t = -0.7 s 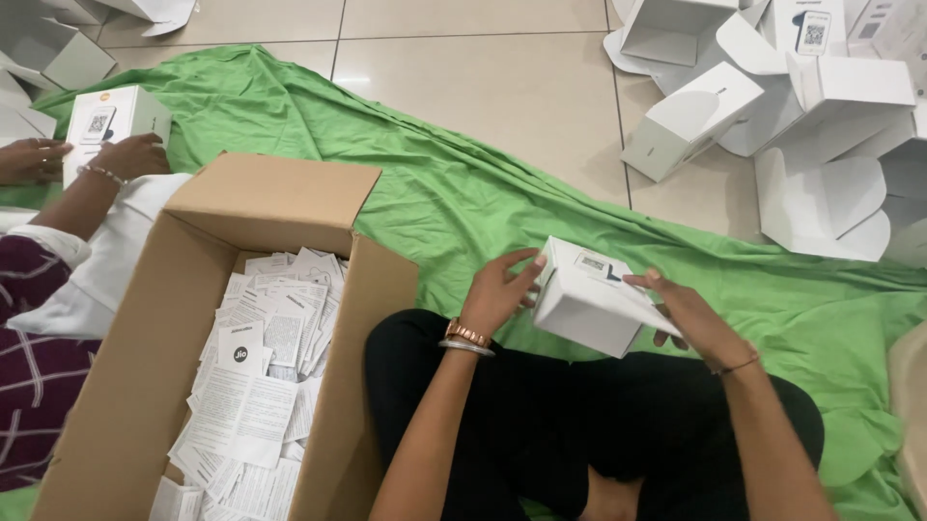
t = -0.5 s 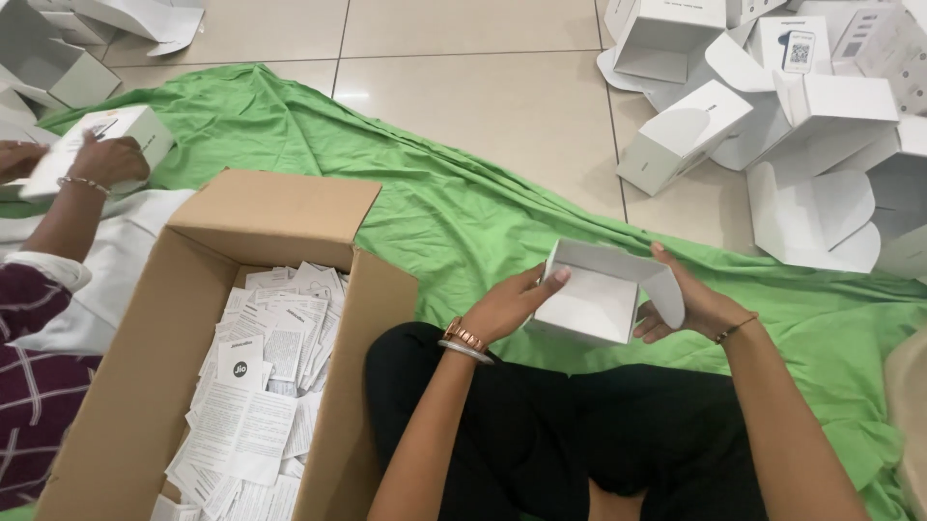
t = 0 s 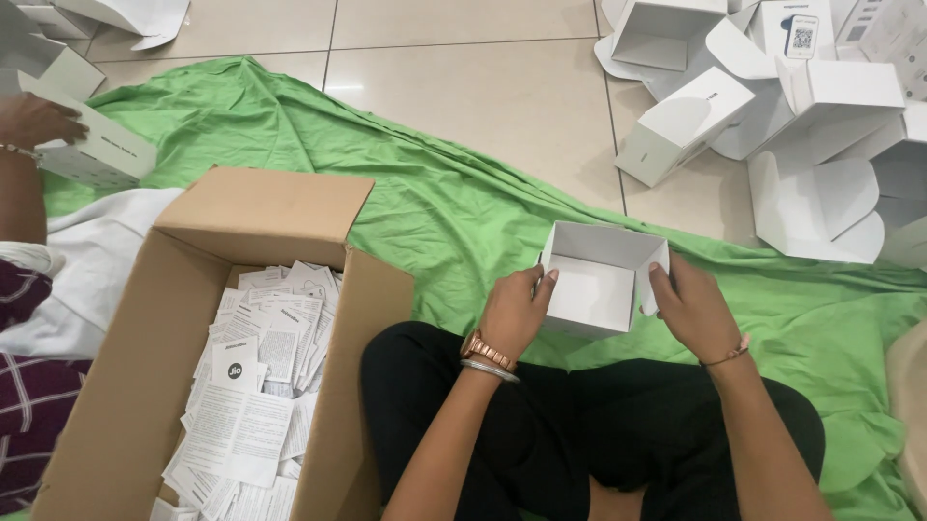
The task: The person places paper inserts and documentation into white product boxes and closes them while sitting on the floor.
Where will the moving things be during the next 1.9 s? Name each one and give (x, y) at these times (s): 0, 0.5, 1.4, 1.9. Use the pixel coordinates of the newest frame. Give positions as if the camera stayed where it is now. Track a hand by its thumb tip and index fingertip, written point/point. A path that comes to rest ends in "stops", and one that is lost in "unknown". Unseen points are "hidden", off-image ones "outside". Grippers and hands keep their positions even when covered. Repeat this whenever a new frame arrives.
left hand: (553, 273)/(543, 276) (550, 282)/(543, 271) (530, 275)/(529, 247) (562, 297)/(535, 245)
right hand: (649, 267)/(649, 277) (645, 279)/(653, 267) (658, 281)/(631, 262) (620, 307)/(642, 261)

